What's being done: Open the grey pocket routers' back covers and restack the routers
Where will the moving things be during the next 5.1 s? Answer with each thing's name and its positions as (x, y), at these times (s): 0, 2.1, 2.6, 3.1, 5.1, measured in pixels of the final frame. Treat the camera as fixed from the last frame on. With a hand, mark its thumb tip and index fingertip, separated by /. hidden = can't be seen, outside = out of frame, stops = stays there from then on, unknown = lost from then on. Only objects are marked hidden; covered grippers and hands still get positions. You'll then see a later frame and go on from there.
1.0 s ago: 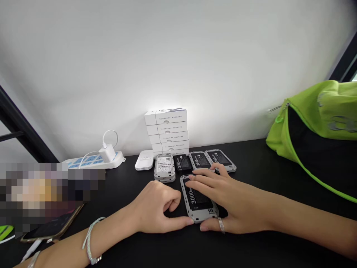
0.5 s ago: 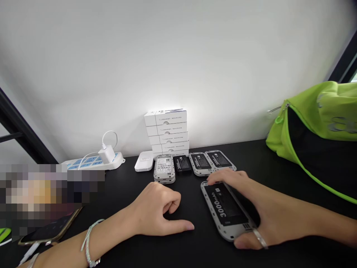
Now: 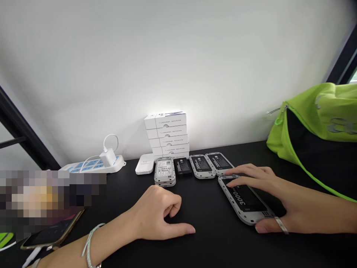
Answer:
grey pocket router: (165, 170) (199, 206) stops
right hand: (261, 229)/(228, 188) (215, 243)/(193, 186) (214, 246)/(192, 190) unknown

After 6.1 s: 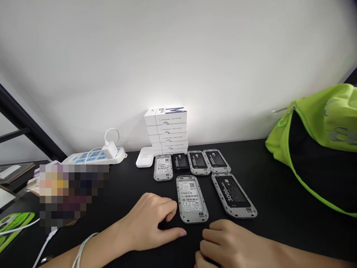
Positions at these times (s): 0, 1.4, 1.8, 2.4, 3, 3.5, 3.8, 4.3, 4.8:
grey pocket router: (191, 198) (191, 198) (191, 198) (191, 198) (191, 198) (191, 201) (189, 200) (186, 199) (203, 197)
black 3000mAh battery: (180, 162) (180, 162) (180, 162) (180, 162) (186, 167) (189, 196) (187, 192) (186, 197) (204, 194)
left hand: (183, 232)/(166, 224) (189, 241)/(166, 218) (187, 230)/(168, 218) (187, 228)/(167, 217) (188, 232)/(167, 217) (187, 227)/(167, 217) stops

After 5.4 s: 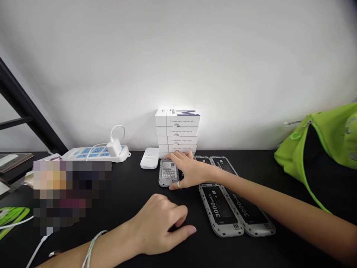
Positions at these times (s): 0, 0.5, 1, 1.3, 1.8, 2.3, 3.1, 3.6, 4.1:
grey pocket router: (168, 173) (193, 212) (193, 207) (193, 207) (193, 207) (192, 206) (223, 167) stops
black 3000mAh battery: (187, 170) (187, 170) (190, 171) (188, 165) (193, 198) (193, 203) (223, 164) stops
left hand: (191, 227)/(175, 228) (184, 200)/(179, 193) (193, 243)/(182, 176) (195, 241)/(182, 177) (195, 241)/(177, 174) (195, 241)/(179, 175) (186, 207)/(178, 176) (186, 215)/(175, 219) (187, 214)/(177, 219)
right hand: (169, 189)/(163, 159) (204, 245)/(187, 190) (192, 179)/(185, 165) (186, 172)/(184, 155) (188, 194)/(185, 182) (200, 241)/(180, 188) (229, 182)/(212, 148) unknown

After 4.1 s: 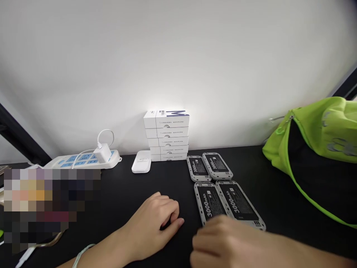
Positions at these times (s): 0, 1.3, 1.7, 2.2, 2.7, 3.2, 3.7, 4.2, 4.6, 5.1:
grey pocket router: (210, 203) (189, 220) (170, 195) (166, 187) (161, 173) stops
grey pocket router: (198, 168) (198, 168) (198, 168) (198, 168) (198, 168) (193, 167) (186, 220) (171, 197) (160, 180) (158, 172)
black 3000mAh battery: (211, 203) (188, 215) (170, 193) (174, 164) (178, 168) (176, 167) (176, 167) (176, 167) hidden hidden
black 3000mAh battery: (197, 166) (197, 166) (197, 166) (197, 166) (196, 166) (195, 166) (189, 218) (184, 191) (176, 168) (174, 166)
left hand: (180, 218)/(170, 226) outside/(183, 188) (178, 223)/(167, 173) (173, 203)/(161, 164) (160, 183)/(161, 165) (165, 188)/(165, 168) (193, 258)/(182, 184) (180, 220)/(170, 176) (168, 191)/(167, 171) (160, 183)/(165, 166)
right hand: outside (196, 254)/(186, 204) (175, 205)/(178, 185) (180, 162)/(179, 162) (177, 177)/(179, 168) (191, 184)/(192, 159) (178, 233)/(180, 207) (189, 199)/(185, 169) (177, 172)/(177, 163) (187, 175)/(182, 154)

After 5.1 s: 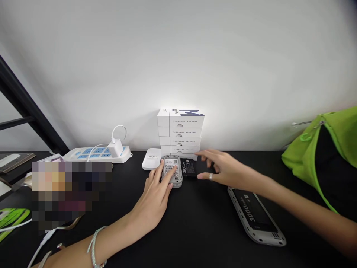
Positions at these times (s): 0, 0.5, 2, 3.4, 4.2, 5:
grey pocket router: (230, 167) (228, 168) (174, 170) (172, 176) stops
grey pocket router: (173, 171) (173, 170) hidden (173, 180) stops
grey pocket router: (234, 182) (234, 182) (234, 182) (214, 187) (207, 231) (173, 163)
black 3000mAh battery: (229, 165) (228, 166) (197, 168) (190, 165) (190, 165) hidden
black 3000mAh battery: hidden hidden hidden (216, 182) (211, 225) (192, 164)
left hand: (171, 182)/(176, 166) (175, 187)/(179, 166) (175, 182)/(171, 162) (202, 238)/(198, 192) (204, 264)/(197, 188) (171, 175)/(171, 160)
right hand: (199, 176)/(194, 155) (230, 183)/(217, 155) (193, 167)/(201, 159) (221, 216)/(212, 175) (198, 233)/(211, 205) (187, 163)/(201, 156)

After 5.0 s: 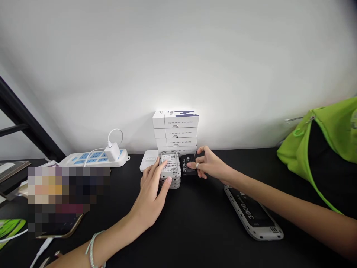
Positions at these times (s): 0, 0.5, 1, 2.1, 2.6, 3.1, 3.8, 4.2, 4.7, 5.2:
grey pocket router: (253, 212) (247, 207) (211, 220) (171, 162) (170, 160) (170, 160) (170, 160) (170, 161) (191, 177) (199, 206)
grey pocket router: (170, 165) (170, 174) stops
black 3000mAh battery: (252, 208) (248, 205) (211, 217) (194, 166) (187, 163) stops
left hand: (169, 177)/(168, 161) (180, 198)/(187, 177) outside/(197, 190) (170, 175)/(169, 158) (193, 222)/(188, 230) (185, 216)/(173, 226) (185, 219)/(174, 228) (185, 220)/(172, 230) (187, 222)/(173, 229) (197, 236)/(175, 224)
right hand: (185, 164)/(198, 156) (252, 238)/(219, 183) outside/(204, 209) (192, 166)/(200, 156) (193, 189)/(207, 192) (198, 220)/(211, 228) (198, 220)/(211, 229) (183, 164)/(199, 167) (194, 169)/(206, 168) (208, 203)/(212, 201)

